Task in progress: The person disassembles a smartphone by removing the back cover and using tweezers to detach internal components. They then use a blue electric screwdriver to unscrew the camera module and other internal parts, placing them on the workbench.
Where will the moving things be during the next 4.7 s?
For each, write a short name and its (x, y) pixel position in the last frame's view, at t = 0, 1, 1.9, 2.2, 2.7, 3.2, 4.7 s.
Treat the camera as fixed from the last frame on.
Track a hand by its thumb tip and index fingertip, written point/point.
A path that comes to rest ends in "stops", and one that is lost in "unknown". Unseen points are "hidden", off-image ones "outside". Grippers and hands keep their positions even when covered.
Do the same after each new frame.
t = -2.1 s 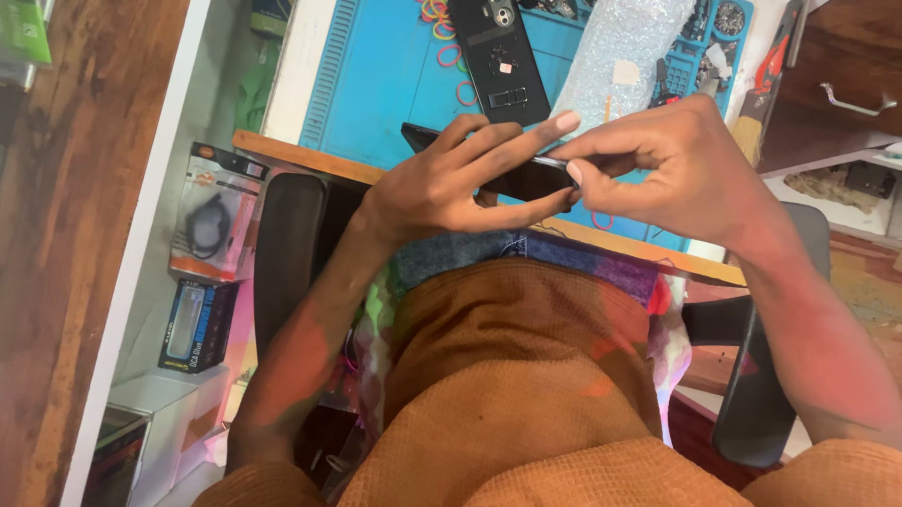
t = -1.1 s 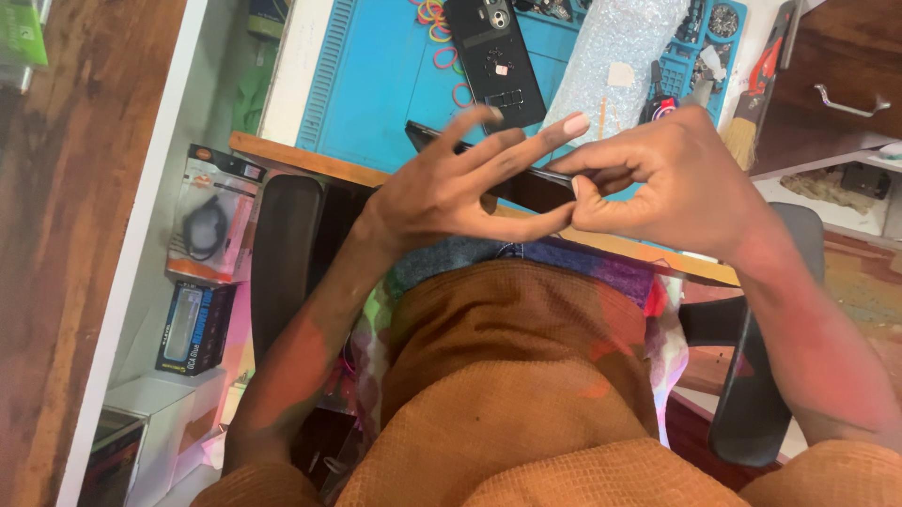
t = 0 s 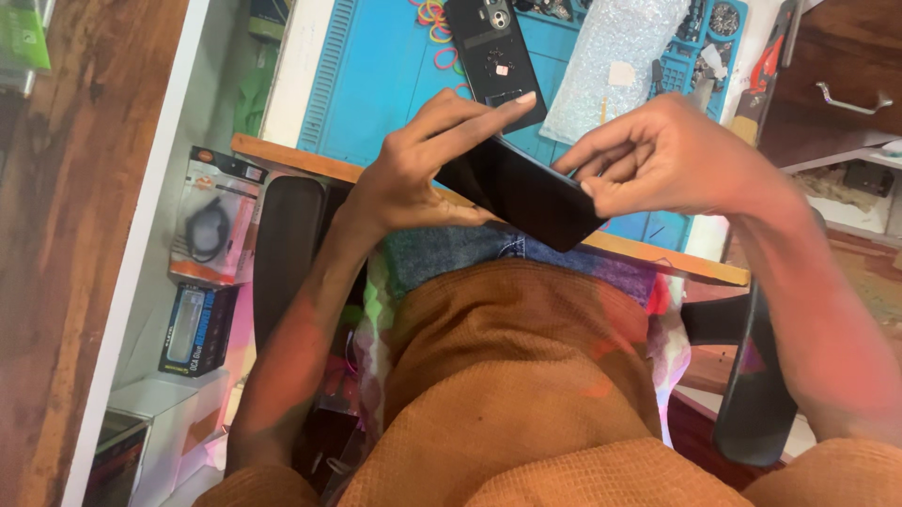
smartphone body with exposed battery: (514, 184) (545, 209) (512, 84) (470, 88) (424, 89) (471, 122) (485, 138)
hollow dark phone frame: (519, 179) (550, 202) (554, 104) (558, 112) (611, 129) (578, 190) (546, 217)
left hand: (503, 228)/(519, 107) (513, 224)/(542, 166) (502, 154)/(491, 70) (477, 129)/(478, 69) (422, 109)/(485, 35) (489, 114)/(519, 94) (523, 156)/(538, 109)
right hand: (599, 199)/(568, 167) (571, 184)/(556, 175) (632, 79)/(618, 8) (635, 73)/(628, 26) (675, 32)/(655, 9) (607, 88)/(595, 66) (558, 123)/(565, 116)

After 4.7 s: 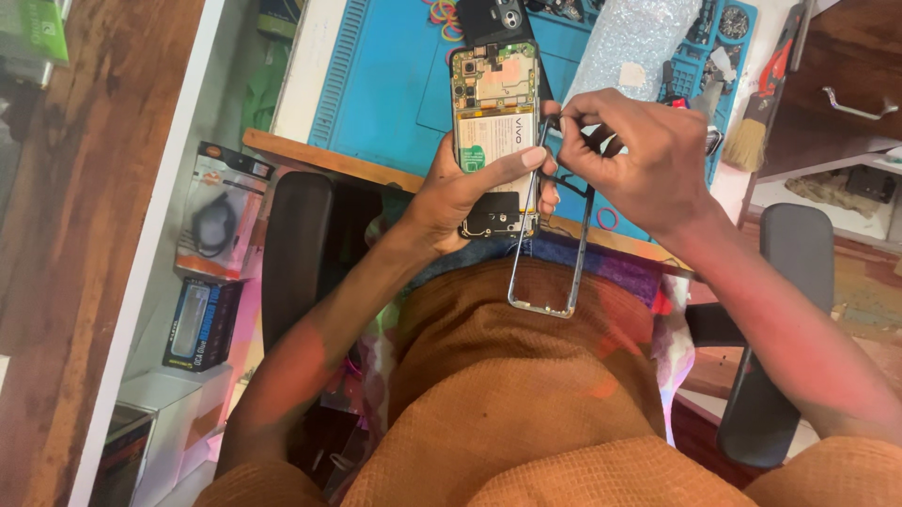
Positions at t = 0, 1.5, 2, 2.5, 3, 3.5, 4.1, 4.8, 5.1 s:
smartphone body with exposed battery: (496, 138) (498, 137) (499, 134) (418, 91) (433, 100) (443, 108) (416, 98) (434, 104) (443, 105)
hollow dark phone frame: (555, 218) (565, 193) (635, 128) (629, 132) (622, 131) (585, 142) (515, 157) (520, 168) (530, 178)
left hand: (534, 157)/(549, 110) (532, 155)/(549, 104) (516, 130)/(543, 85) (438, 77)/(460, 56) (458, 89)/(470, 51) (493, 112)/(485, 67) (470, 106)/(460, 46) (476, 106)/(477, 60) (491, 121)/(487, 62)
right hand: (569, 124)/(577, 117) (607, 121)/(588, 107) (659, 50)/(643, 44) (560, 130)/(571, 104) (591, 164)/(623, 151) (593, 177)/(607, 175) (595, 172)/(586, 159) (569, 190)/(577, 178) (548, 169)/(548, 170)

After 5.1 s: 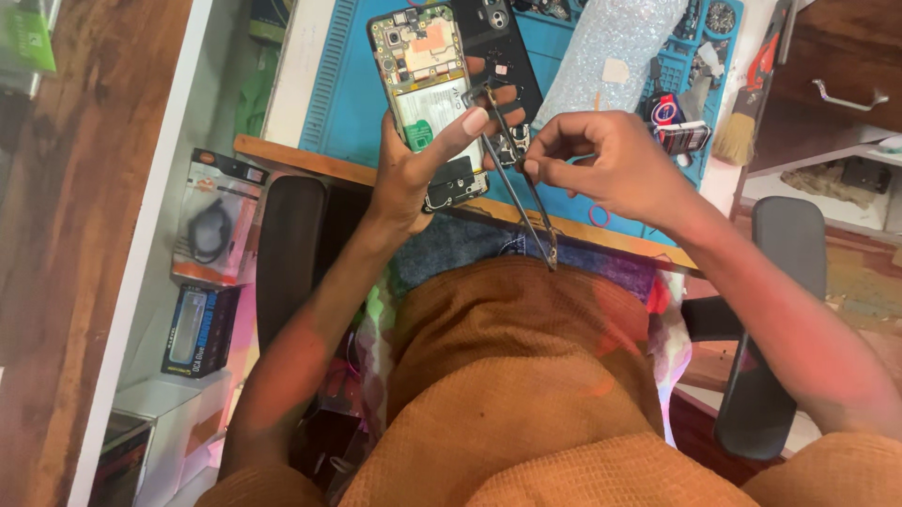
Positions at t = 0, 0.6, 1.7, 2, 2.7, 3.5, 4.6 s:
left hand: (476, 122)/(472, 63) (488, 134)/(486, 76) (492, 140)/(482, 75) (490, 138)/(485, 82) (493, 137)/(488, 78) (494, 133)/(486, 78) (483, 128)/(473, 69)
right hand: (537, 168)/(537, 168) (531, 172)/(532, 165) (526, 168)/(533, 163) (529, 168)/(525, 168) (524, 164)/(525, 178) (518, 169)/(522, 172) (532, 154)/(520, 143)

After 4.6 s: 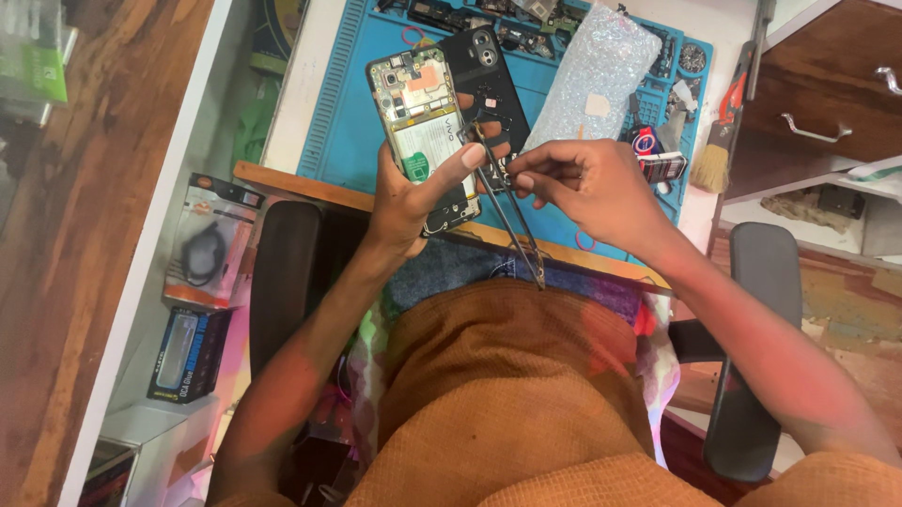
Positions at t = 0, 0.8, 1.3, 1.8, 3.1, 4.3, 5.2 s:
smartphone body with exposed battery: (424, 139) (401, 143) (407, 146) (412, 148) (407, 153) (413, 157) (397, 145)
hollow dark phone frame: (506, 206) (502, 187) (505, 189) (510, 185) (510, 192) (512, 194) (502, 184)
left hand: (475, 154)/(466, 99) (461, 175)/(436, 88) (468, 178)/(438, 96) (485, 190)/(450, 108) (484, 208)/(444, 120) (489, 213)/(451, 122) (463, 190)/(431, 101)
right hand: (522, 178)/(510, 167) (514, 168)/(513, 157) (513, 168)/(517, 157) (520, 166)/(522, 157) (520, 165)/(531, 156) (521, 165)/(527, 160) (584, 158)/(566, 162)

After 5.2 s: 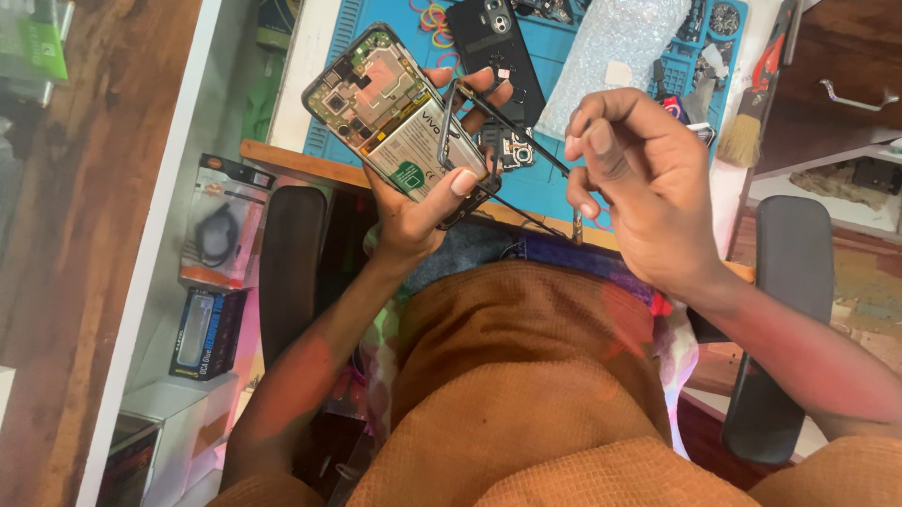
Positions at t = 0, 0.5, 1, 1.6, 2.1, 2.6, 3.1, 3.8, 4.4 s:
smartphone body with exposed battery: (402, 125) (403, 128) (411, 136) (413, 137) (416, 137) (421, 140) (414, 138) (411, 140) (405, 126)
hollow dark phone frame: (512, 163) (513, 164) (520, 169) (522, 171) (523, 171) (529, 177) (522, 173) (519, 177) (516, 165)
left hand: (471, 171)/(436, 78) (474, 178)/(441, 81) (488, 192)/(451, 97) (490, 196)/(457, 100) (493, 200)/(459, 102) (500, 208)/(467, 107) (497, 207)/(462, 103) (492, 213)/(463, 105) (479, 188)/(444, 83)
right hand: (598, 133)/(579, 138) (534, 141)/(539, 131) (536, 146)/(547, 140) (534, 144)/(541, 131) (536, 149)/(538, 131) (539, 147)/(540, 134) (539, 148)/(538, 127) (534, 161)/(538, 135) (549, 134)/(545, 117)

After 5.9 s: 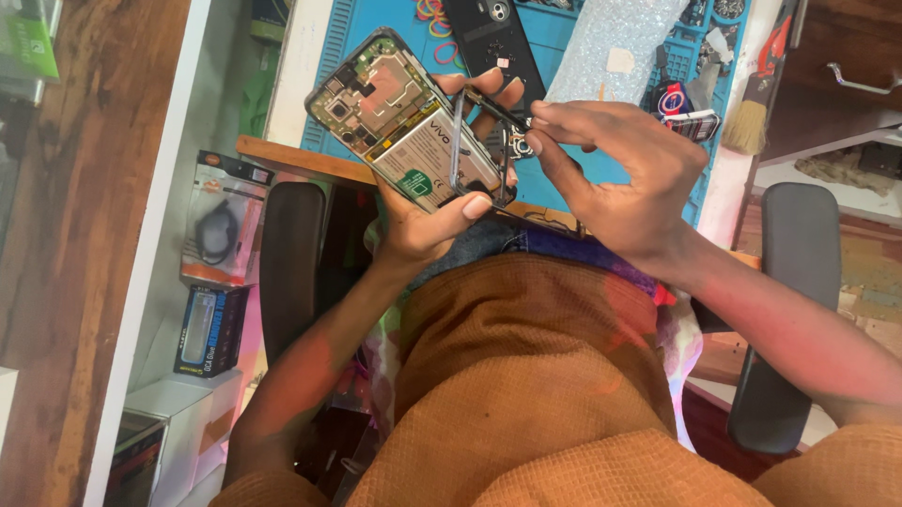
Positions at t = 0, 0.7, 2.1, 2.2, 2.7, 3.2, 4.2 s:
smartphone body with exposed battery: (406, 127) (410, 135) (413, 119) (416, 122) (417, 121) (414, 123) (512, 140)
hollow dark phone frame: (516, 165) (520, 171) (512, 171) (516, 176) (514, 174) (507, 163) (558, 253)
left hand: (484, 196)/(451, 89) (497, 209)/(460, 101) (458, 147)/(447, 64) (465, 154)/(454, 68) (467, 151)/(458, 67) (451, 123)/(449, 66) (524, 173)/(556, 143)
right hand: (536, 137)/(542, 103) (535, 138)/(538, 120) (531, 139)/(522, 131) (531, 139)/(524, 129) (551, 122)/(537, 128) (544, 130)/(535, 123) (535, 89)/(527, 111)

